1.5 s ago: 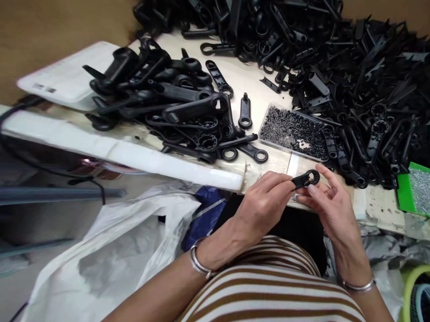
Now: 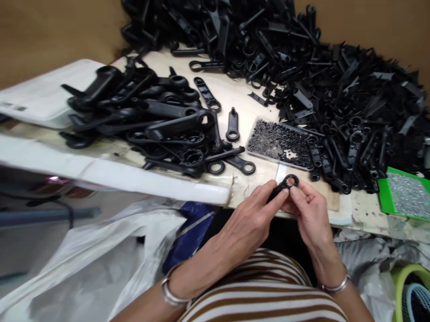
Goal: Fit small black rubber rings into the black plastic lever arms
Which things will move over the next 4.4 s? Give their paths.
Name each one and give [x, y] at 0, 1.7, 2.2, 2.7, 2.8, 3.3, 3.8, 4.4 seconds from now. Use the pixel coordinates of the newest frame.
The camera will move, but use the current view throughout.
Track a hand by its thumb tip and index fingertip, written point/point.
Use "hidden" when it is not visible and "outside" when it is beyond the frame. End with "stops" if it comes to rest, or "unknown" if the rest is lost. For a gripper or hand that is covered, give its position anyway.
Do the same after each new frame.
black plastic lever arm: [225, 155] [228, 130] [240, 147] stops
left hand: [266, 204]/[289, 191] [239, 159]/[244, 167] [273, 186]/[268, 180] [269, 191]/[264, 191] [268, 191]/[264, 192] [265, 191]/[264, 193] [266, 192]/[266, 191] [266, 191]/[267, 188]
right hand: [292, 187]/[288, 180] [317, 175]/[314, 157] [287, 179]/[284, 171] [297, 186]/[291, 180] [297, 189]/[292, 184] [290, 187]/[286, 184] [289, 190]/[283, 186] [290, 187]/[283, 185]

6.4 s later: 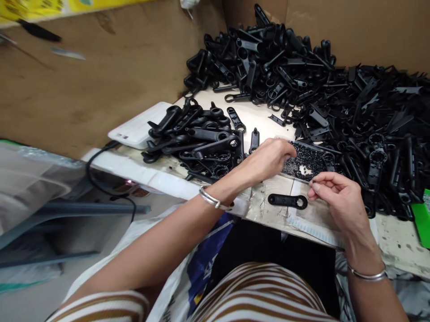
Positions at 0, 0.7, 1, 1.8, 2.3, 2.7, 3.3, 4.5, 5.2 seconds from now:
black plastic lever arm: [288, 200] [288, 200] [288, 200] [288, 200] [292, 202] [293, 203] [294, 204] [303, 206] [393, 213]
left hand: [286, 155]/[295, 160] [307, 183]/[299, 177] [307, 188]/[303, 182] [301, 192]/[306, 191] [280, 206]/[289, 204] [279, 208]/[288, 208] [280, 208]/[290, 208] [292, 214]/[297, 214] [267, 185]/[267, 180]
right hand: [311, 184]/[314, 182] [303, 188]/[309, 188] [304, 189]/[309, 191] [308, 192]/[303, 197] [308, 206]/[306, 210] [303, 210]/[302, 216] [303, 207]/[302, 216] [302, 210]/[312, 193] [399, 206]/[402, 181]

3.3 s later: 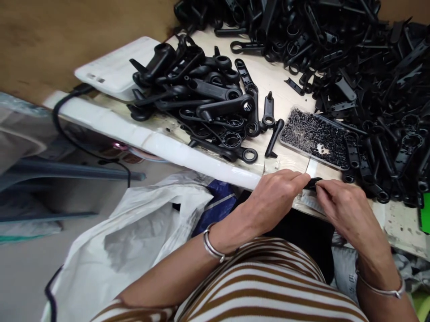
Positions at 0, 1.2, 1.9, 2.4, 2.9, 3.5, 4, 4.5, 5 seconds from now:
black plastic lever arm: [311, 183] [329, 187] [420, 202] hidden hidden hidden hidden hidden hidden
black plastic lever arm: [274, 138] [274, 138] [274, 138] [277, 130] [303, 159] [304, 185] stops
black plastic lever arm: [269, 109] [269, 109] [269, 109] [269, 109] [269, 109] [269, 109] [269, 109] [265, 105] [262, 129]
black plastic lever arm: hidden [258, 114] [258, 114] [258, 114] [258, 114] [258, 114] [256, 108] [255, 138] [255, 145]
left hand: [294, 187]/[304, 187] [313, 193]/[319, 194] [290, 160]/[288, 155] [268, 146]/[265, 150] [285, 173]/[294, 167] [271, 146]/[275, 155] [251, 127]/[257, 137] [265, 176]/[277, 165] [282, 179]/[284, 177]
right hand: [319, 188]/[315, 196] [323, 190]/[329, 174] [426, 195]/outside unknown

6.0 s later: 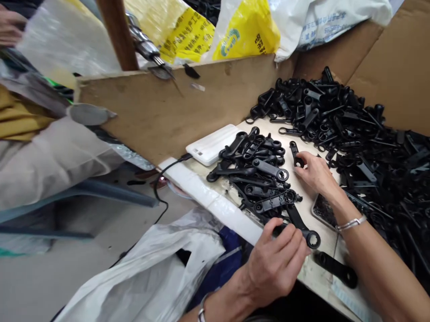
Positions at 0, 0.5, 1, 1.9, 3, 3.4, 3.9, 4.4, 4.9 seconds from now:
black plastic lever arm: [335, 269] [335, 269] [335, 269] [335, 269] [335, 269] [337, 267] [375, 298] hidden hidden
black plastic lever arm: [296, 155] [292, 224] [298, 227] hidden hidden hidden [290, 228] stops
left hand: [307, 248]/[306, 245] [307, 258]/[309, 262] [318, 259]/[322, 263] [321, 216]/[321, 228] unknown
right hand: [299, 168]/[296, 157] [315, 244]/[302, 232] [354, 228]/[345, 228] [370, 241]/[361, 233] [368, 284]/[358, 279] [351, 279]/[344, 276] [380, 297]/[375, 286] [374, 293]/[378, 293] [373, 292]/[374, 291]

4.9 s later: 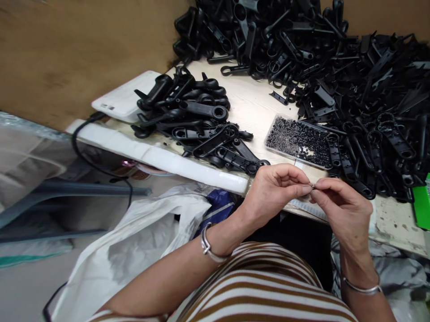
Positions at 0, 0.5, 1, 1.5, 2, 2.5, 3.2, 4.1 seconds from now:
black plastic lever arm: hidden hidden [299, 188] [299, 189] [300, 191] [301, 192] [300, 192] [307, 193]
left hand: [326, 190]/[309, 187] [311, 190]/[310, 193] [288, 187]/[297, 185] [288, 189]/[295, 191] [290, 191]/[295, 192] [290, 191]/[296, 191] [289, 194]/[297, 192] [295, 189]/[300, 198]
right hand: [312, 191]/[313, 191] [314, 189]/[309, 191] [309, 194]/[302, 192] [307, 194]/[302, 196] [318, 195]/[315, 195] [313, 198]/[309, 199] [312, 195]/[311, 198] [314, 203]/[310, 206]

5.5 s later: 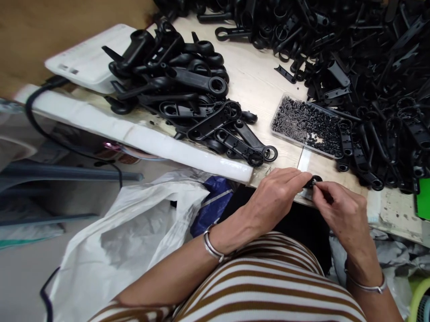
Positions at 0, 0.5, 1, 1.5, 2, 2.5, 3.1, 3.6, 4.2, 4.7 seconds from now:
black plastic lever arm: [312, 182] [311, 182] [311, 181] [312, 180] [313, 181] [303, 187] [309, 184] [309, 182] [315, 163] [300, 173]
left hand: [300, 185]/[311, 179] [302, 186]/[312, 181] [305, 188]/[312, 182] [304, 188]/[313, 183] [302, 186]/[312, 183] [294, 183]/[309, 183] [302, 185]/[307, 185] [302, 184]/[308, 185] [305, 180]/[319, 175] [293, 181]/[301, 182]
right hand: [318, 187]/[314, 192] [315, 189]/[311, 194] [315, 186]/[313, 198] [315, 186]/[313, 199] [317, 188]/[315, 197] [321, 191]/[310, 195] [315, 186]/[314, 199] [319, 187]/[317, 194] [328, 190]/[322, 190] [316, 173]/[309, 172]

